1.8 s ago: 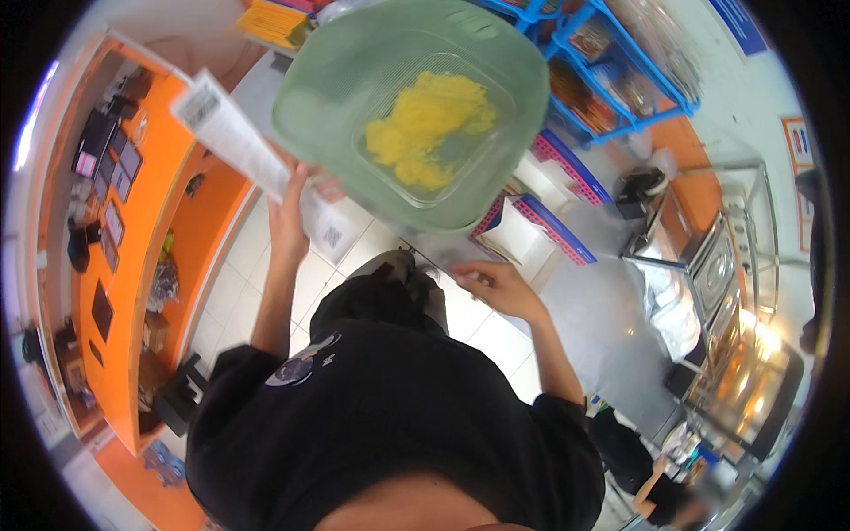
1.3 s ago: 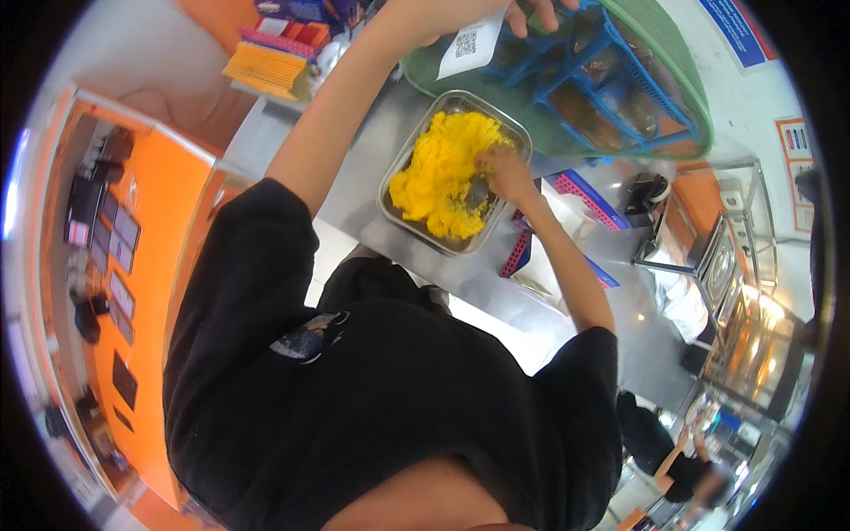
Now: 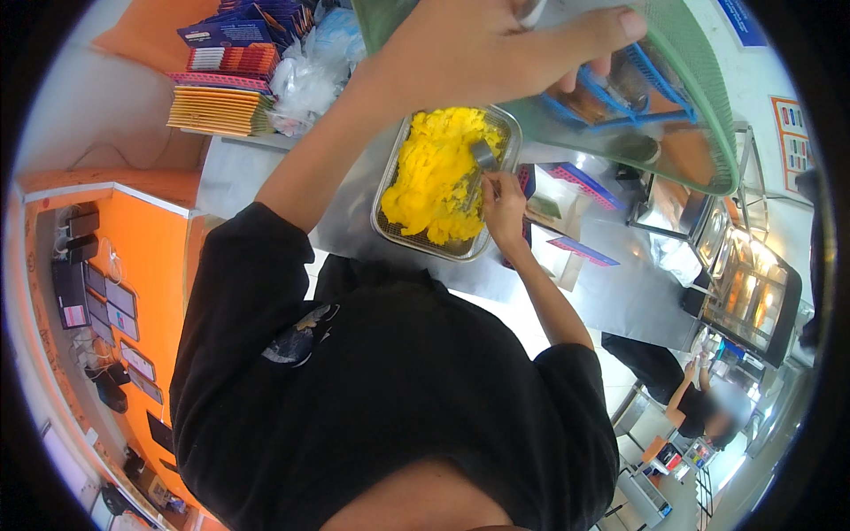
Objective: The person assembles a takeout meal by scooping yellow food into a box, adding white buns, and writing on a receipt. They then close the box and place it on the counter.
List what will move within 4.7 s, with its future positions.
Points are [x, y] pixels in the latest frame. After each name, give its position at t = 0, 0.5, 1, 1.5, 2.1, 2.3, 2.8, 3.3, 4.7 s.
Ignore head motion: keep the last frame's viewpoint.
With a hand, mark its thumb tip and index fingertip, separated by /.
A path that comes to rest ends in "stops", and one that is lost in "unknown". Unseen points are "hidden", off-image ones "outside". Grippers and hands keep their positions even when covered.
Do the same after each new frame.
green mesh food cover: [598, 86] [597, 108] [602, 129] [616, 117] [633, 123] [632, 121] [615, 111] [603, 125] [596, 149]
long paper receipt: [531, 13] hidden hidden hidden outside outside outside [490, 85] [478, 106]
metal scoop: [483, 157] [454, 201] [441, 239] [535, 216] [548, 182] [548, 184] [537, 186] [468, 190] [430, 245]
left hand: [647, 40]/outside [663, 31]/[641, 15] [649, 27]/[625, 14] [624, 14]/outside [572, 11]/outside [578, 7]/outside [581, 6]/outside [605, 8]/outside [631, 23]/outside
right hand: [486, 180]/[490, 176] [459, 228]/[462, 224] [469, 245]/[467, 238] [560, 243]/[558, 233] [556, 189]/[557, 190] [551, 196]/[553, 195] [550, 193]/[551, 188] [480, 208]/[483, 204] [441, 266]/[445, 261]

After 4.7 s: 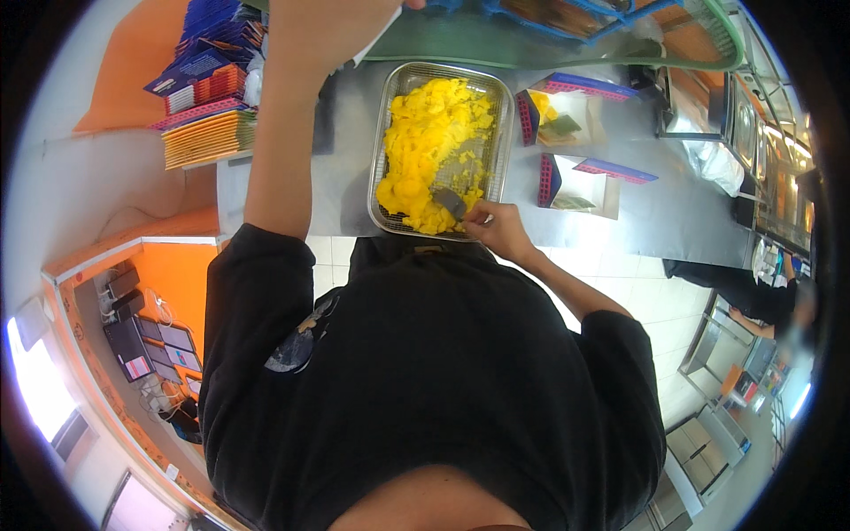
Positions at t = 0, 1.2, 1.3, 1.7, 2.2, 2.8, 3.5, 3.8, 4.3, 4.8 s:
green mesh food cover: [538, 27] [530, 21] [534, 18] [488, 15] outside outside outside outside outside [439, 133]
long paper receipt: [379, 36] [382, 18] [379, 16] outside outside outside outside outside outside [267, 371]
metal scoop: [452, 204] [453, 180] [460, 175] [495, 181] [566, 184] [568, 192] [573, 197] [583, 195] [461, 178] [454, 170]
right hand: [469, 224]/[472, 217] [471, 188]/[471, 180] [484, 185]/[483, 180] [525, 200]/[526, 194] [573, 198]/[576, 196] [556, 215]/[563, 216] [558, 223]/[568, 229] [578, 215]/[588, 227] [491, 198]/[498, 193] [616, 201]/[572, 193]

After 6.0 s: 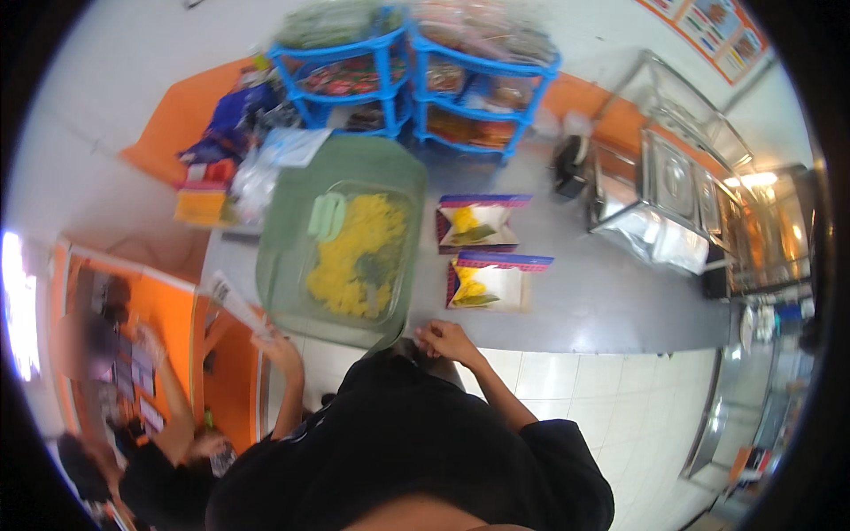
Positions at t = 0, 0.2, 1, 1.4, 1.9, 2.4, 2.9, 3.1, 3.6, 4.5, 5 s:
green mesh food cover: [343, 236] [368, 224] stops
long paper receipt: [242, 308] [231, 247] [427, 167] [712, 329] [726, 328] [739, 354] [752, 380] [749, 393] [776, 361] [768, 350] [774, 345]
left hand: [269, 323]/[260, 321] [257, 270]/[252, 266] [464, 193]/[464, 187] [704, 358]/[693, 366] [737, 339]/[732, 348] [763, 340]/[758, 343] [757, 392]/[755, 393] [752, 400]/[749, 405] [778, 353]/[775, 365] [769, 345]/[770, 344] [775, 342]/[777, 339]
right hand: [419, 329]/[426, 343] [482, 330]/[482, 346] [503, 330]/[491, 337] [677, 388]/[679, 375] [691, 378]/[687, 378] [710, 386]/[706, 394] [724, 416]/[721, 423] [724, 418]/[721, 421] [740, 401]/[738, 400] [754, 345]/[759, 330] [756, 340]/[756, 329]

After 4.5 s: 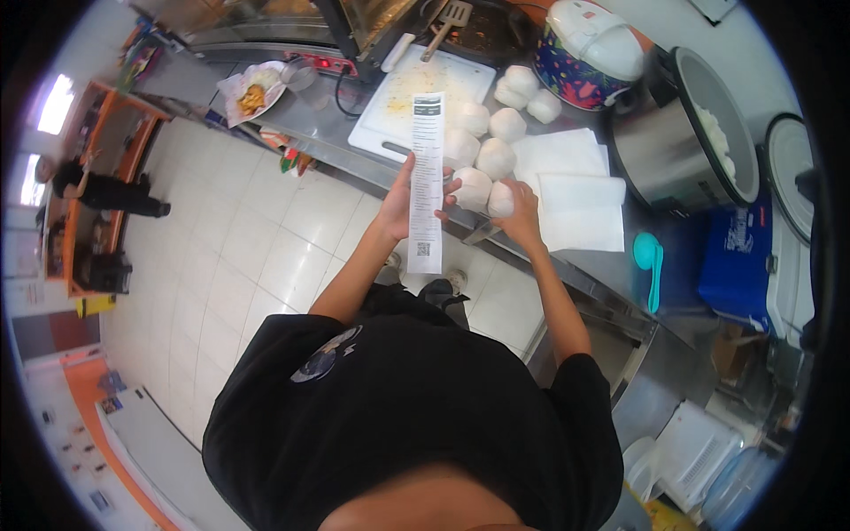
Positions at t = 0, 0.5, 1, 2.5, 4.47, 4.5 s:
long paper receipt: [426, 183] [455, 168] [452, 160] [191, 336] [118, 92] [120, 88]
white wrapped bun: [502, 199] [503, 199] [503, 200] [212, 290] [130, 83] [131, 79]
white wrapped bun: [471, 189] [478, 190] [475, 194] [213, 323] [131, 92] [134, 88]
left hand: [411, 153]/[452, 170] [426, 142]/[488, 161] [418, 143]/[478, 160] [185, 327]/[196, 315] [117, 91]/[124, 89] [120, 86]/[127, 85]
right hand: [493, 222]/[507, 180] [488, 201]/[525, 194] [491, 198]/[511, 191] [211, 273]/[217, 282] [131, 85]/[140, 78] [132, 80]/[141, 72]

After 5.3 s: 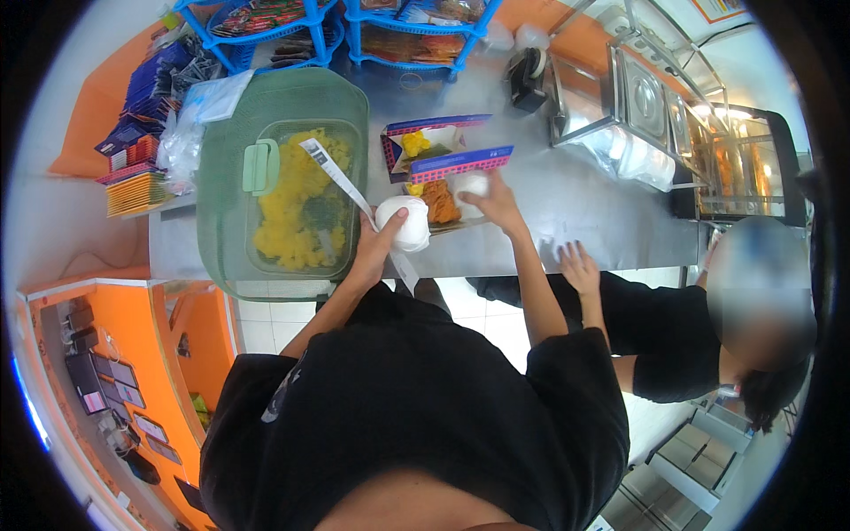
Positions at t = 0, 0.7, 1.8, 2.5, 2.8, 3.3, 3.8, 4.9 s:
long paper receipt: [359, 206] [368, 205] [364, 206] [309, 194] [292, 177] [393, 110] [397, 103] [352, 185]
white wrapped bun: [471, 190] [478, 200] [438, 204] stops
white wrapped bun: [404, 223] [407, 216] [403, 220] [357, 199] [358, 191] [426, 114] [435, 128] [430, 128]
left hand: [401, 211]/[387, 206] [385, 202]/[408, 198] [389, 208]/[395, 201] [339, 189]/[345, 177] [330, 174]/[328, 164] [413, 147]/[385, 142] [418, 149]/[391, 141] [375, 192]/[387, 193]
right hand: [464, 195]/[484, 168] [473, 196]/[486, 184] [440, 198]/[453, 175] [446, 233]/[443, 222] [351, 208]/[367, 173] [418, 111]/[439, 112] [433, 126]/[441, 114] [425, 25]/[411, 19]

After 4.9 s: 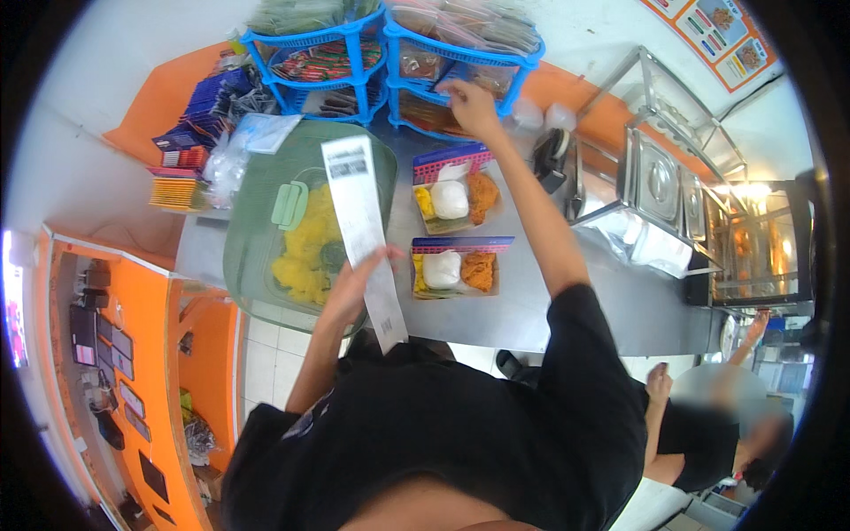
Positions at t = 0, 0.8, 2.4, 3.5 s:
long paper receipt: [364, 239] [501, 299] [533, 301] [535, 300]
black pen: hidden [619, 279] [558, 296] [568, 319]
left hand: [382, 249]/[394, 252] [500, 319]/[517, 293] [524, 324]/[533, 273] [529, 324]/[535, 272]
right hand: [455, 99]/[443, 93] [599, 269]/[595, 272] [544, 276]/[543, 288] [551, 294]/[555, 298]

